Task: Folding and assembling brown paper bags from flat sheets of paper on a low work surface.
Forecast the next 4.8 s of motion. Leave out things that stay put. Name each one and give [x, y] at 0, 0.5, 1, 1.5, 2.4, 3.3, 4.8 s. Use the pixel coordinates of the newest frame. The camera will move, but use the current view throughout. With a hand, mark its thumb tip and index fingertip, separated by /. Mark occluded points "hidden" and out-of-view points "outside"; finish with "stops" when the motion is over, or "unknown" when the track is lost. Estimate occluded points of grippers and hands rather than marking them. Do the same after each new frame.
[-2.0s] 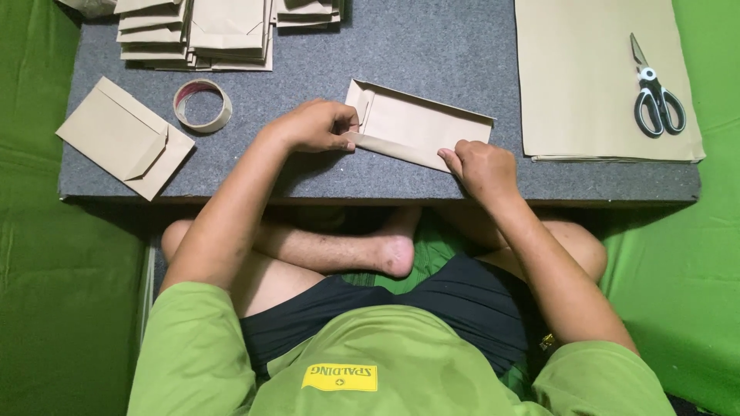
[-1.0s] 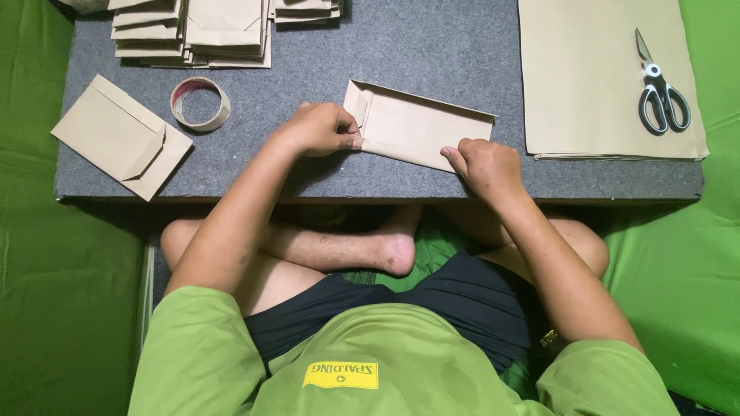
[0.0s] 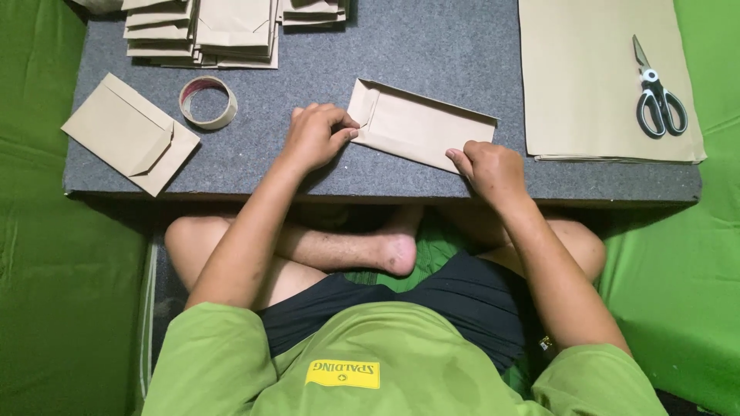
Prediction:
left hand: [355, 135]/[351, 130] [355, 135]/[352, 130] [354, 135]/[351, 130] [353, 132]/[351, 129] [375, 98]/[367, 94] [380, 93]/[368, 93] [381, 100]/[374, 95]
right hand: [451, 152]/[472, 166] [395, 165]/[381, 141] [382, 180]/[376, 140] [443, 205]/[436, 163] [401, 161]/[413, 165] [379, 140]/[386, 105] [381, 140]/[388, 110]

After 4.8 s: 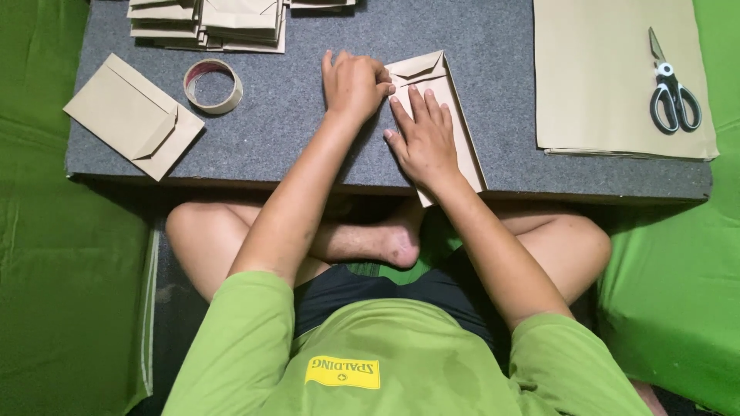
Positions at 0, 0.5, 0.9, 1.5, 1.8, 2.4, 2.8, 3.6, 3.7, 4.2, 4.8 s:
partly folded brown paper bag: [435, 127] [433, 126] [432, 128] [375, 101] [392, 101] [395, 95] [388, 93] [388, 92] [388, 98] stops
left hand: [388, 87]/[381, 82] [394, 86]/[383, 76] [387, 86]/[380, 78] [355, 177]/[345, 168] [398, 187]/[397, 169] [396, 178]/[400, 164] [397, 175]/[403, 155] [403, 172]/[405, 155] [397, 180]/[396, 171] [407, 182]/[405, 168] [406, 181]/[405, 165]
right hand: [387, 130]/[396, 99] [401, 171]/[405, 144] [418, 228]/[428, 221] [428, 151]/[434, 126] [401, 135]/[400, 107] [422, 75]/[435, 51] [399, 109]/[411, 98] [406, 77]/[430, 55] [400, 148]/[411, 131] [396, 74]/[419, 59] [404, 112]/[415, 88]

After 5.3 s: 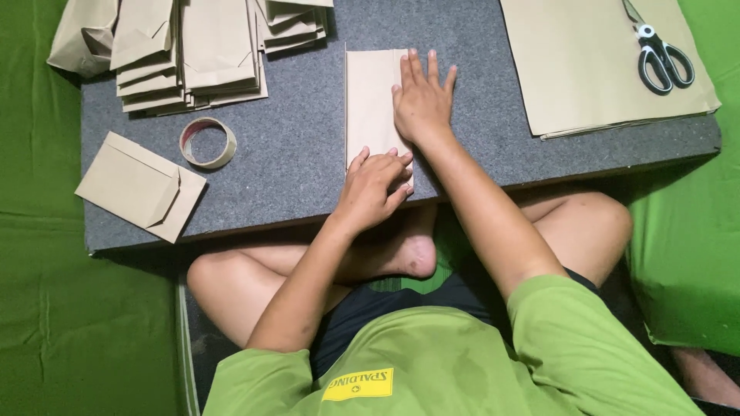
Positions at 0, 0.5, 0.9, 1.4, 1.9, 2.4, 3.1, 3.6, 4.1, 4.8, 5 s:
left hand: [408, 190]/[409, 155] [405, 191]/[407, 157] [405, 191]/[407, 157] [406, 194]/[400, 183] [405, 190]/[403, 175] [407, 192]/[409, 159] [363, 197]/[345, 164] [370, 196]/[365, 178] [370, 196]/[366, 169] [369, 192]/[364, 178] [370, 192]/[357, 168]
right hand: [397, 85]/[408, 58] [399, 58]/[414, 37] [403, 56]/[414, 37] [400, 139]/[400, 127] [395, 126]/[406, 98] [390, 64]/[415, 41] [419, 205]/[426, 168] [409, 198]/[406, 173] [399, 190]/[398, 173] [401, 186]/[403, 177] [400, 183]/[405, 155]

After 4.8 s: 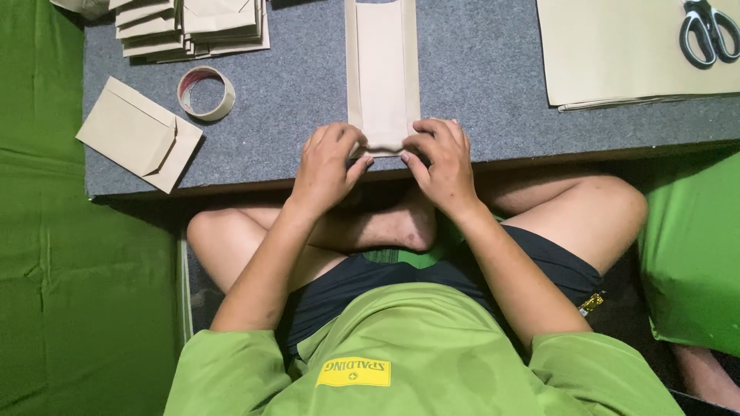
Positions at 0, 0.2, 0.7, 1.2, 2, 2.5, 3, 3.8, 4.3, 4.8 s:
partly folded brown paper bag: [383, 76] [383, 77] [385, 76] [387, 78] [384, 81] [395, 80] [409, 25] [418, 103] [422, 110] [407, 102]
left hand: [368, 160]/[363, 145] [369, 160]/[356, 133] [371, 141]/[356, 131] [351, 145]/[357, 119] [347, 152]/[346, 124] [365, 147]/[351, 137] [380, 89]/[388, 84] [349, 150]/[347, 149] [341, 138]/[337, 141] [337, 139]/[328, 149]
right hand: [403, 155]/[405, 146] [401, 152]/[408, 122] [398, 135]/[405, 116] [421, 141]/[419, 123] [424, 141]/[414, 123] [448, 142]/[464, 98] [468, 159]/[490, 116] [440, 168]/[454, 130] [459, 156]/[466, 156] [472, 120]/[491, 126]

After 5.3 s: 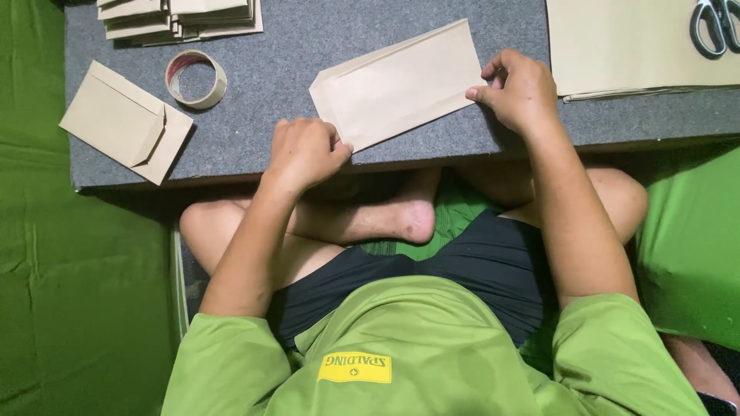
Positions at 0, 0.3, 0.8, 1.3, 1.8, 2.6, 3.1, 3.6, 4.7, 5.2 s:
partly folded brown paper bag: [400, 86] [405, 82] [377, 76] [372, 72] [372, 76] [373, 73] [369, 75] [371, 76] [370, 66] [364, 62]
left hand: [342, 146]/[328, 156] [359, 153]/[360, 146] [418, 156]/[412, 137] [412, 156]/[418, 130] [419, 156]/[415, 132] [395, 62]/[424, 23] [412, 46]/[413, 7] [418, 62]/[411, 0] [408, 114]/[409, 87] [405, 124]/[403, 92]
right hand: [475, 95]/[490, 80] [477, 79]/[495, 65] [432, 117]/[427, 109] [407, 125]/[418, 101] [388, 13]/outside [423, 132]/[426, 97] [419, 134]/[418, 102] [419, 135]/[417, 103] [418, 130]/[414, 100] [410, 107]/[412, 75]

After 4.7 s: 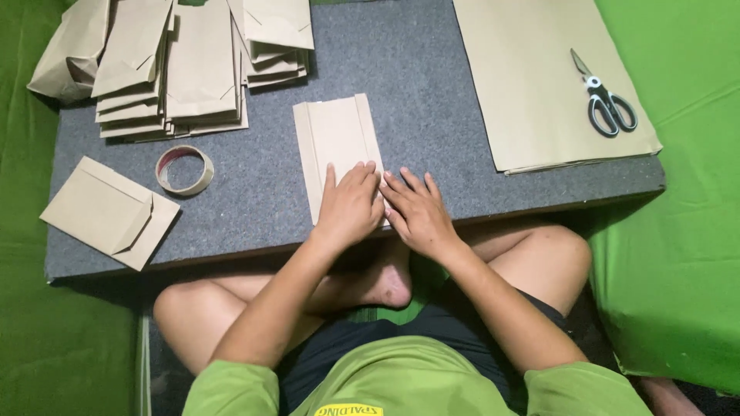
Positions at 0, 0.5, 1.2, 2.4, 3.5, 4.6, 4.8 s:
partly folded brown paper bag: [341, 163] [335, 159] [336, 160] [363, 172] [375, 170] [371, 196] [375, 199]
left hand: [378, 200]/[375, 178] [376, 208]/[371, 182] [381, 206]/[369, 182] [350, 203]/[341, 195] [320, 176]/[313, 171] [330, 173]/[317, 144] [355, 183]/[328, 147]
right hand: [387, 213]/[381, 187] [378, 194]/[377, 167] [375, 143]/[375, 111] [374, 176]/[385, 150] [385, 141]/[378, 132] [410, 181]/[413, 181] [418, 186]/[413, 182]

